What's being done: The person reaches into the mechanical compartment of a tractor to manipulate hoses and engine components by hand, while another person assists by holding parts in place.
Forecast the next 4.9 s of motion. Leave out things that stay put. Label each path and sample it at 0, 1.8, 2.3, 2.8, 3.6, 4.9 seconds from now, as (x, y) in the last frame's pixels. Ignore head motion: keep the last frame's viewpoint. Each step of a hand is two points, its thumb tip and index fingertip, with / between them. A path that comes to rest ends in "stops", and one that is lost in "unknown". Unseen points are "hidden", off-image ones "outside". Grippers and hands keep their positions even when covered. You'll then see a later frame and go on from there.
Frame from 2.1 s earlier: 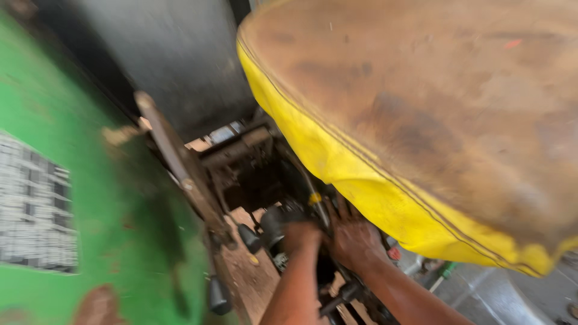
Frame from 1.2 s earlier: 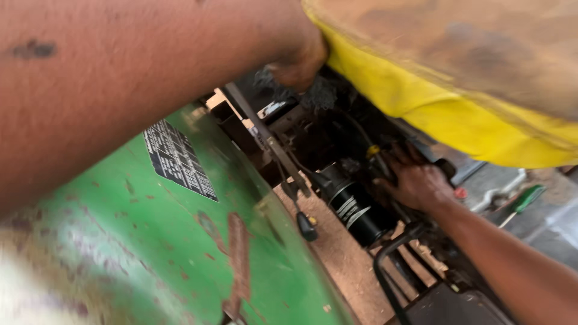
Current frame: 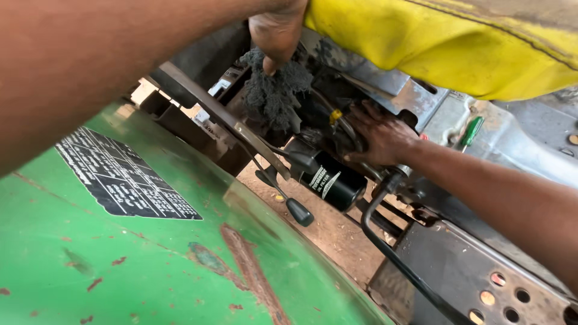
dark grey rag: (275, 88) (312, 80) hidden hidden hidden (310, 107)
right hand: (349, 162)/(352, 116) (314, 93)/(323, 67) (331, 96)/(333, 94) (319, 103)/(327, 102) (342, 119)/(335, 99) (331, 124)/(309, 110)

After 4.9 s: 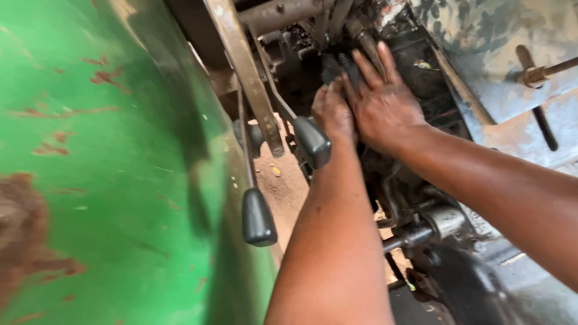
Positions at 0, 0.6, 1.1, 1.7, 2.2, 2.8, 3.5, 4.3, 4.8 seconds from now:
dark grey rag: (335, 70) (341, 74) (342, 60) (377, 48) (361, 60) (327, 89) (345, 64) (360, 68) (374, 27)
left hand: (334, 71)/(339, 70) (332, 79)/(348, 79) (323, 61)/(321, 73) (376, 33)/(390, 59) (359, 53)/(366, 64) (339, 91)/(330, 95) (385, 74)/(368, 61) (365, 83)/(362, 97) (363, 29)/(360, 38)
right hand: (353, 108)/(333, 70) (342, 96)/(338, 63) (375, 65)/(394, 36) (382, 56)/(409, 26) (379, 51)/(390, 54) (393, 45)/(406, 23) (389, 49)/(401, 29) (395, 46)/(409, 23) (390, 53)/(409, 30)

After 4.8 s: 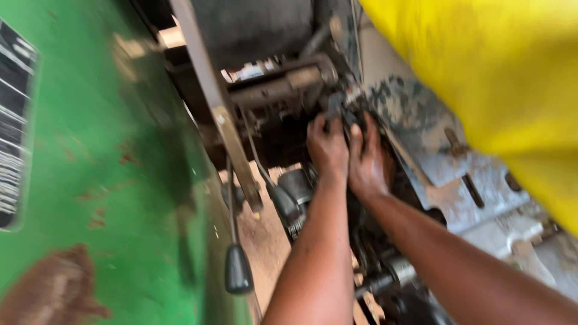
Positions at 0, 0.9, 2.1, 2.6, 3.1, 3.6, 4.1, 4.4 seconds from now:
dark grey rag: (341, 108) (328, 112) (331, 109) (335, 103) (345, 104) (335, 124) (350, 123) (344, 114)
left hand: (333, 110)/(332, 115) (340, 108)/(337, 118) (344, 106)/(334, 116) (312, 112)/(314, 107) (320, 116)/(330, 122) (323, 114)/(324, 124) (354, 119)/(334, 105) (328, 116)/(328, 110)
right hand: (354, 129)/(369, 111) (350, 139)/(358, 129) (353, 131)/(361, 119) (333, 142)/(328, 110) (333, 145)/(327, 131) (341, 135)/(359, 98) (356, 122)/(343, 123) (351, 118)/(347, 114)

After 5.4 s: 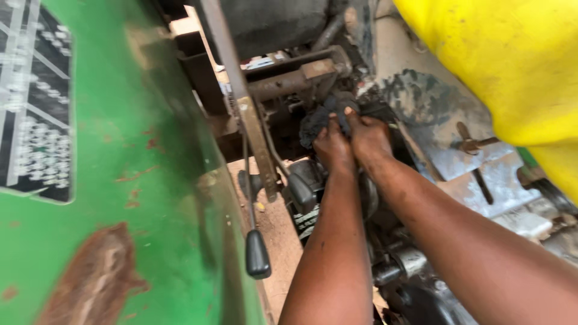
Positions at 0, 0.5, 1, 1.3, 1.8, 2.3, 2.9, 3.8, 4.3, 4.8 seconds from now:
dark grey rag: (329, 114) (345, 109) (347, 100) (339, 98) (343, 104) (347, 106) (352, 113) (353, 113) hidden hidden
left hand: (333, 114)/(344, 126) (325, 107)/(329, 121) (362, 94)/(349, 113) (363, 96)/(349, 111) (356, 99)/(345, 108) (355, 104)/(359, 116) (332, 108)/(335, 111) (314, 97)/(320, 113) (355, 104)/(347, 116) (356, 99)/(334, 111)
right hand: (347, 113)/(350, 134) (350, 108)/(358, 121) (369, 109)/(370, 119) (369, 100)/(378, 105) (381, 103)/(373, 122) (367, 113)/(371, 99) (349, 137)/(342, 112) (341, 116)/(349, 122) (352, 119)/(345, 123) (349, 126)/(352, 126)

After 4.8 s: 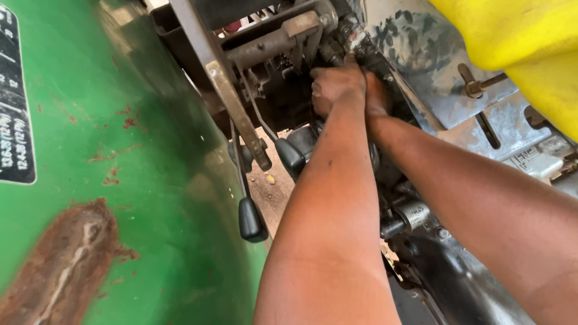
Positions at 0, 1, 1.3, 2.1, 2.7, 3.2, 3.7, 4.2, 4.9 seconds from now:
left hand: (347, 61)/(327, 79) (333, 51)/(333, 79) (332, 45)/(331, 73) (331, 58)/(332, 83) (329, 63)/(330, 85) (326, 51)/(324, 78) (332, 46)/(324, 74) (326, 49)/(333, 63) (335, 48)/(338, 69)
right hand: (346, 91)/(350, 92) (347, 82)/(346, 84) (348, 83)/(348, 84) (347, 84)/(346, 87) (340, 83)/(340, 87) (338, 83)/(334, 89) (327, 89)/(327, 97) (330, 92)/(336, 99) (335, 93)/(339, 100)

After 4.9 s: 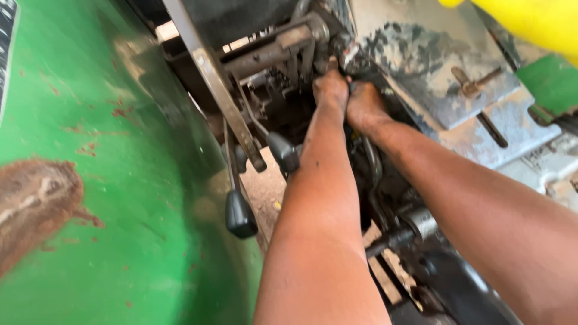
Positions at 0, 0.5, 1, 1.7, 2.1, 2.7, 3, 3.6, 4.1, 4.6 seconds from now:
left hand: (337, 53)/(342, 75) (338, 53)/(342, 78) (332, 45)/(340, 75) (333, 54)/(343, 70) (330, 54)/(339, 60) (333, 53)/(345, 78) (333, 53)/(343, 78) (336, 57)/(340, 81) (333, 67)/(339, 88) (346, 80)/(334, 84)
right hand: (337, 92)/(343, 101) (338, 83)/(343, 91) (339, 76)/(344, 91) (330, 85)/(332, 91) (331, 89)/(333, 93) (337, 92)/(339, 99) (334, 90)/(337, 103) (335, 94)/(340, 105) (362, 74)/(334, 98) (311, 93)/(314, 79)

